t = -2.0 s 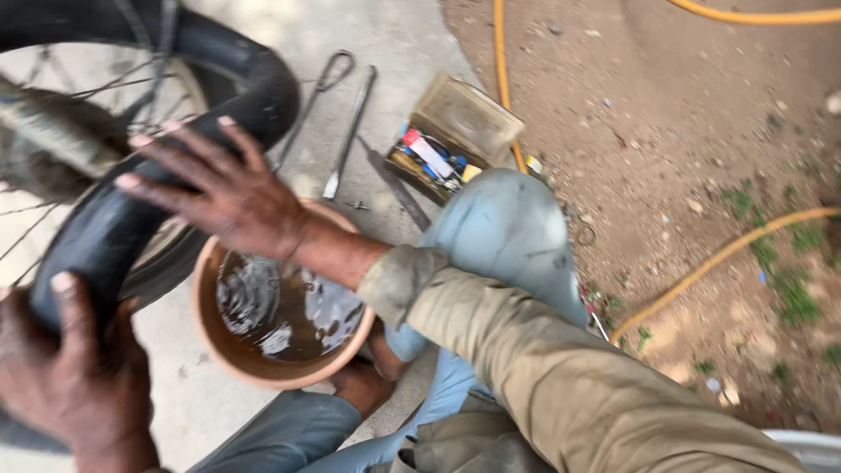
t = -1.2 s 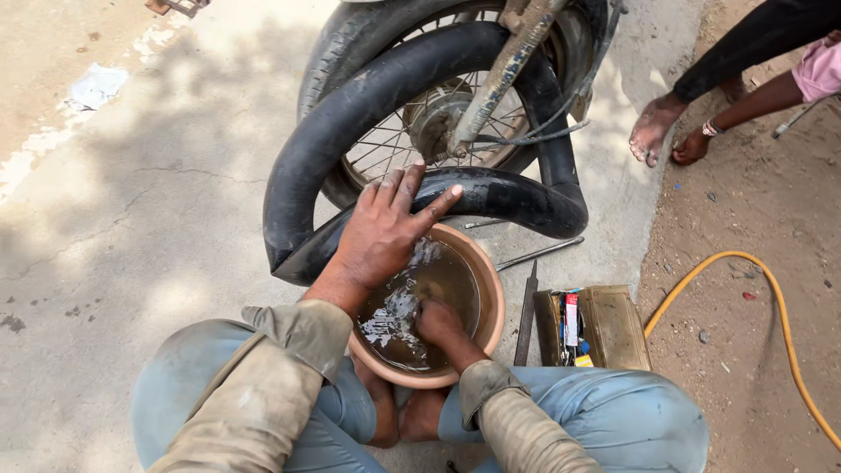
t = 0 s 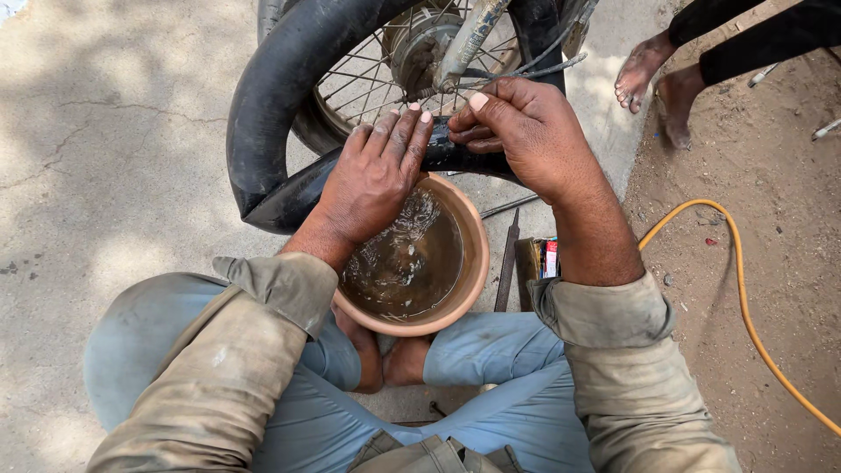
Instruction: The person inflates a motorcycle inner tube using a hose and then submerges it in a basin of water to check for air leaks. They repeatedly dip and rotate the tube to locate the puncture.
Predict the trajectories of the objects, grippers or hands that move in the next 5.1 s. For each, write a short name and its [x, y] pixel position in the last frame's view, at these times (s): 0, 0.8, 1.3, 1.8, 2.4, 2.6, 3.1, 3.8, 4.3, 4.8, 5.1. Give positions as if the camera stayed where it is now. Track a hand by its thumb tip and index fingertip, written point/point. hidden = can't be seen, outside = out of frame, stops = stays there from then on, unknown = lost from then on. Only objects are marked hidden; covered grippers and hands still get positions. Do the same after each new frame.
black rubber inner tube: [443, 145] [474, 143] [475, 153] [486, 153] [461, 149] [455, 146] [452, 146] [453, 146] [455, 146] [458, 152] [455, 153]
small thin stick: [463, 87] [480, 182] outside [689, 96] [497, 157] [480, 164] [469, 165] [470, 165] [458, 180] hidden hidden
left hand: [410, 168]/[422, 113] [405, 172]/[453, 147] [392, 173]/[447, 154] [418, 170]/[471, 154] [415, 172]/[436, 125] [415, 173]/[433, 120] [413, 172]/[434, 120] [412, 172]/[436, 122] [413, 171]/[434, 121] [409, 173]/[432, 123] [406, 175]/[431, 125]
right hand: [481, 98]/[465, 115] [491, 196]/[491, 187] outside unknown

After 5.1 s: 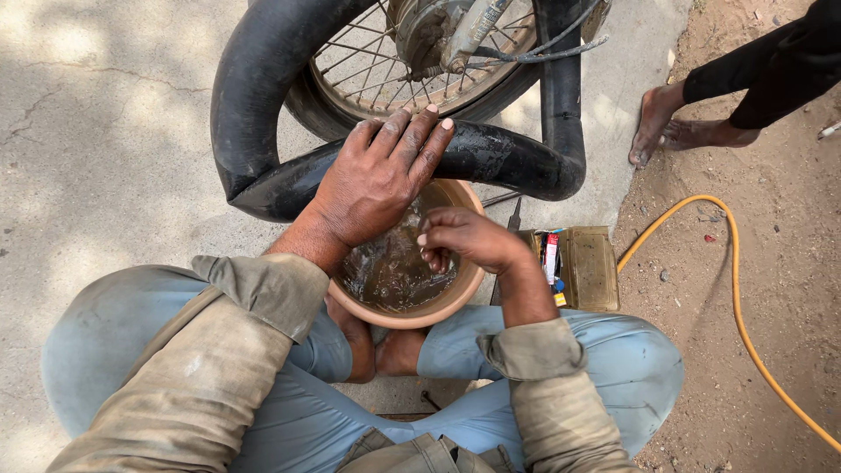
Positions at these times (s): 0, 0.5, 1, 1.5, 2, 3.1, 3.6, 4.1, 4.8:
small thin stick: hidden hidden [493, 166] [488, 172] [481, 173] [476, 170] [468, 174] stops
left hand: [415, 169]/[446, 119] [423, 172]/[454, 123] [426, 174]/[455, 123] [427, 175]/[456, 123] [424, 177]/[454, 123] [427, 176]/[455, 123] [426, 183]/[452, 130] [430, 187]/[452, 135] [421, 181]/[447, 129]
right hand: [424, 237]/[425, 246] [525, 124]/[517, 130] [499, 173]/[503, 162] [491, 181]/[499, 175] [483, 180]/[489, 175] [478, 177]/[483, 174] [469, 179]/[475, 176] stops

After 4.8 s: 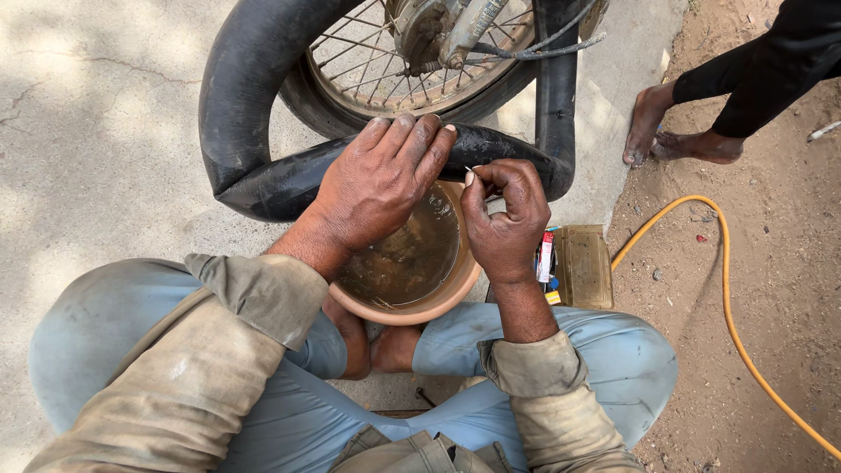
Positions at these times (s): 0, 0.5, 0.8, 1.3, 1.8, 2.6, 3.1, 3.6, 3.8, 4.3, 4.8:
black rubber inner tube: [468, 148] [450, 235] [359, 268] [419, 272] [386, 246] [399, 255] [399, 235] [388, 230] stops
left hand: [420, 175]/[447, 122] [410, 240]/[435, 201] [415, 280]/[443, 243] [398, 257]/[434, 237] [298, 209]/[329, 203] [344, 274]/[373, 257] [340, 251]/[362, 239] [342, 248]/[340, 238] stops
right hand: [470, 175]/[478, 173] [535, 126]/[539, 124] [532, 91]/[586, 69] [562, 144]/[589, 140] [528, 180]/[561, 169] [453, 247]/[479, 212] [437, 233]/[468, 205] [427, 220]/[450, 201] [434, 210]/[448, 201] [431, 207]/[443, 201] [429, 214]/[444, 198]

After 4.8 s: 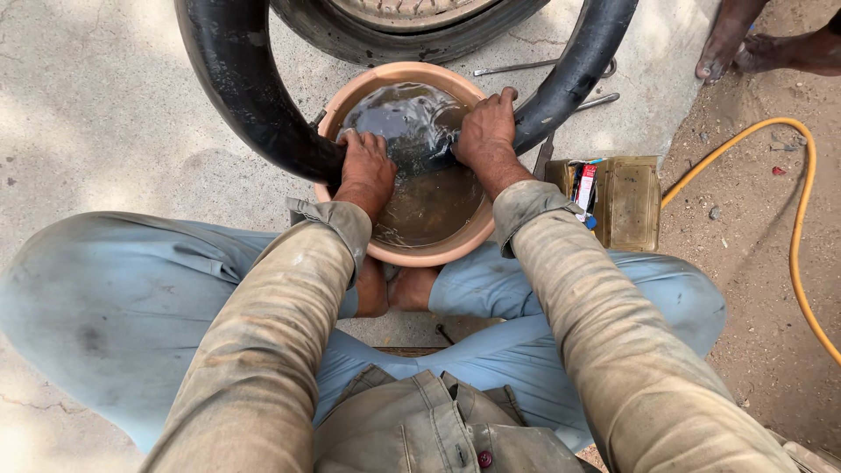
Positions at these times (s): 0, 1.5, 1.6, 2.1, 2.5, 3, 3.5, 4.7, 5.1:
black rubber inner tube: [423, 154] [403, 226] [396, 232] [393, 240] [430, 238] [444, 203] [438, 185] [412, 141] [410, 141]
left hand: [381, 177]/[376, 163] [307, 136]/[198, 55] [293, 137]/[196, 32] [293, 118]/outside unknown
right hand: [469, 137]/[487, 118] [493, 156]/[520, 148] [522, 93]/[547, 90] [571, 9]/outside [574, 149]/[581, 166] [568, 132]/[569, 150] [551, 125]/[556, 148] [465, 147]/[474, 136] [459, 140]/[467, 136]

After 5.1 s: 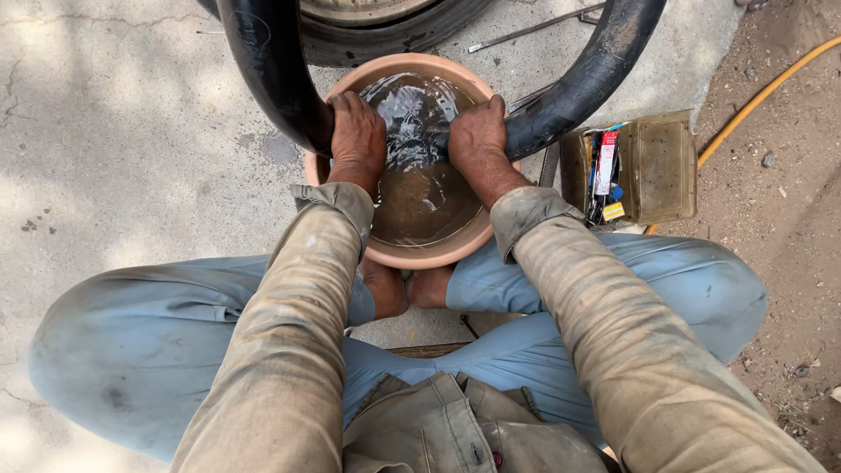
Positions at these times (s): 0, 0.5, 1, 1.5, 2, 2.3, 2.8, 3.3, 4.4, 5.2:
black rubber inner tube: [418, 141] [416, 144] [412, 146] [415, 148] [416, 145] [414, 152] [436, 185] [422, 166] [413, 157] [408, 151]
left hand: [370, 125]/[355, 105] [372, 130]/[356, 115] [372, 139]/[355, 124] [372, 140]/[357, 125] [368, 136]/[355, 120] [360, 145]/[348, 119] [404, 197]/[422, 155] [345, 202]/[388, 180] [376, 192]/[372, 183] [382, 190]/[373, 178]
right hand: [466, 133]/[473, 128] [463, 135]/[472, 128] [459, 138]/[466, 127] [459, 141]/[464, 131] [461, 147]/[463, 139] [456, 160]/[470, 132] [457, 189]/[465, 154] [469, 147]/[474, 102] [452, 140]/[455, 93] [447, 108]/[451, 91]

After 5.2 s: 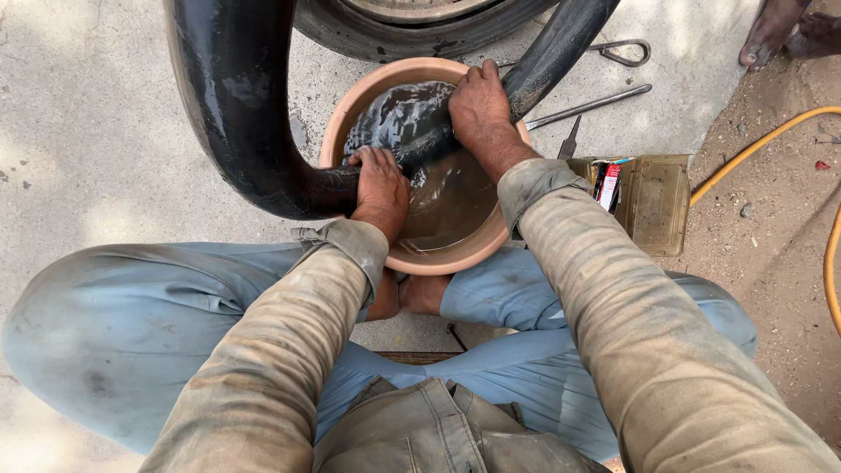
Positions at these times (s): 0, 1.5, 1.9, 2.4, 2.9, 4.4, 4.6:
black rubber inner tube: [423, 147] [428, 162] [446, 168] [421, 193] [400, 229] [453, 213] [445, 200]
left hand: [393, 183]/[384, 170] [396, 189]/[392, 179] [400, 193]/[406, 185] [318, 155]/[311, 85] [292, 129]/outside [420, 231]/[380, 169] [404, 209]/[369, 159]
right hand: [467, 110]/[472, 94] [472, 127]/[472, 117] [495, 132]/[490, 127] [545, 47]/outside [567, 35]/outside [523, 178]/[549, 138] [518, 173]/[536, 137]

